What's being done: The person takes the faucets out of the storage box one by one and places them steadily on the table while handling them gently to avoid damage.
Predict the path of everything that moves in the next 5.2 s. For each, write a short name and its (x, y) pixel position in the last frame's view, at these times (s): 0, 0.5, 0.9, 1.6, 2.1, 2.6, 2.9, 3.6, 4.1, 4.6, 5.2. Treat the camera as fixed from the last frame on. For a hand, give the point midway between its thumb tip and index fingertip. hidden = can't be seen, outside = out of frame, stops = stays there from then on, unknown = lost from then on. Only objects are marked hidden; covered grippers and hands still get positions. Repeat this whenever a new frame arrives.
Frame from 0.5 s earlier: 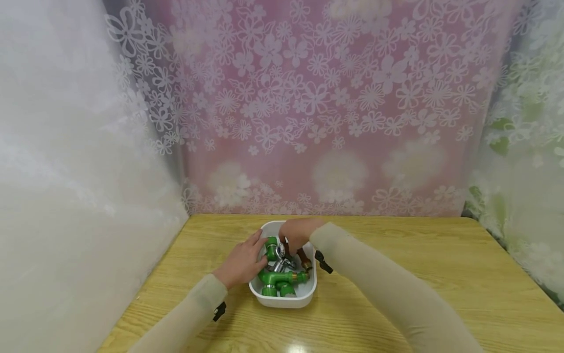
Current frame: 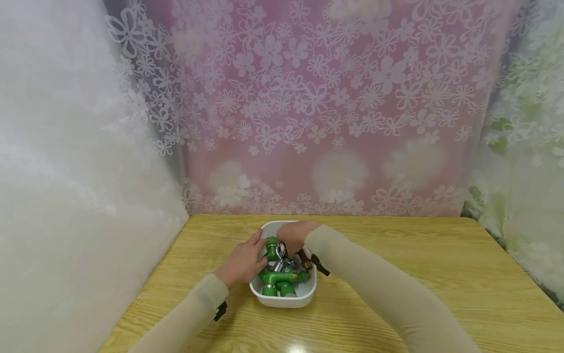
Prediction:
brown faucet: (299, 251) (298, 247) (309, 242) (344, 256) (341, 261) (335, 261) (333, 260) (329, 260) (330, 259) stops
right hand: (294, 255) (290, 247) (301, 243) (339, 256) (335, 259) (330, 259) (331, 258) (327, 257) (327, 256) (324, 255) (322, 237)

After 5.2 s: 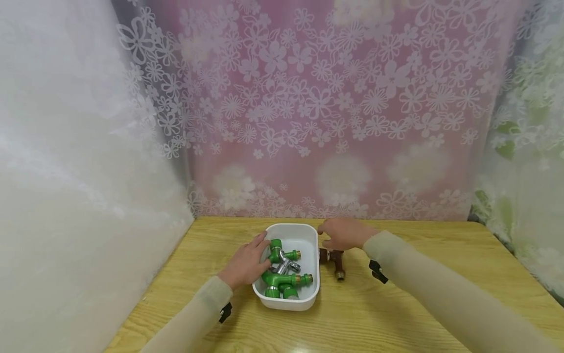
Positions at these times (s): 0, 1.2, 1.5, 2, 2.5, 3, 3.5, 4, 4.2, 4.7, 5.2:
silver faucet: (287, 265) (287, 265) (284, 265) (284, 265) (286, 259) (297, 252) (315, 245) (334, 247) (340, 248) (352, 254) (360, 259)
right hand: (326, 240) (289, 261) (291, 267) (294, 267) (298, 260) (309, 255) (325, 251) (343, 253) (349, 253) (359, 260) (368, 265)

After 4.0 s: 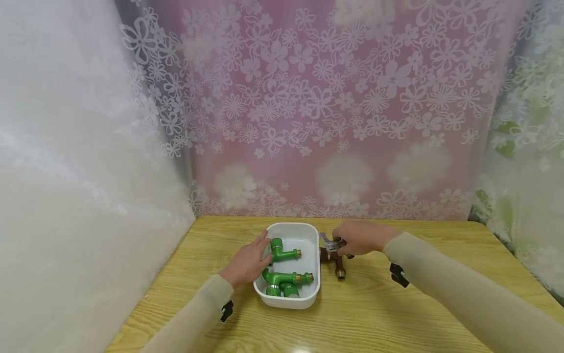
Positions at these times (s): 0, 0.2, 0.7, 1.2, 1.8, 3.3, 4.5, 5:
silver faucet: (335, 246) (341, 247) (352, 253) (360, 257) (359, 262) stops
right hand: (344, 252) (349, 252) (359, 259) (368, 264) (367, 267) (360, 264) (358, 258) (340, 248)

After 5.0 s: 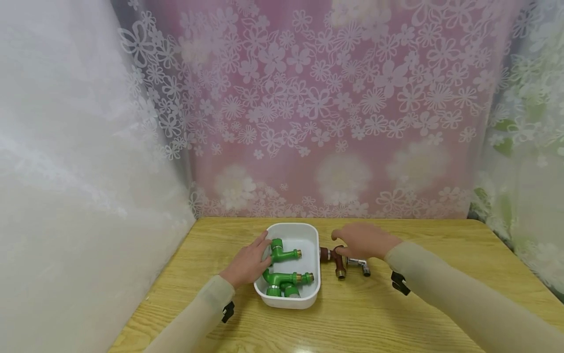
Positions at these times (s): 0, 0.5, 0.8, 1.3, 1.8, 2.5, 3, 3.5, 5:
green faucet: (282, 254) (282, 254) (282, 254) (282, 254) (280, 253) (280, 254) (284, 249) (288, 245) (345, 234)
right hand: (340, 247) (312, 239) (298, 241) (296, 251) (299, 254) (298, 252) (300, 249) (305, 243) (358, 236)

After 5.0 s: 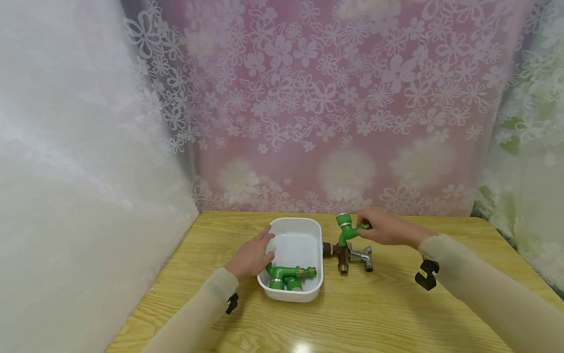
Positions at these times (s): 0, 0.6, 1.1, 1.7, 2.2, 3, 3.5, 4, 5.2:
green faucet: (349, 230) (375, 234) (383, 235) (386, 236) (387, 242) (387, 243) (390, 244) stops
right hand: (362, 232) (387, 236) (396, 239) (398, 241) (398, 243) (395, 253) (393, 259) (391, 247) (391, 247)

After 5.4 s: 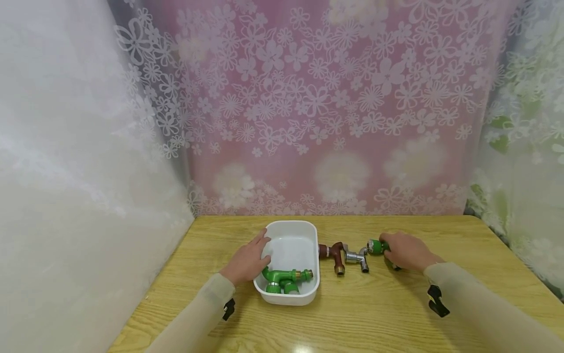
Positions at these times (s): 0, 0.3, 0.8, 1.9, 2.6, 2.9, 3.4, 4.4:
right hand: (386, 247) (387, 249) (387, 249) (380, 241) (336, 245) (317, 250) (292, 268) (278, 281)

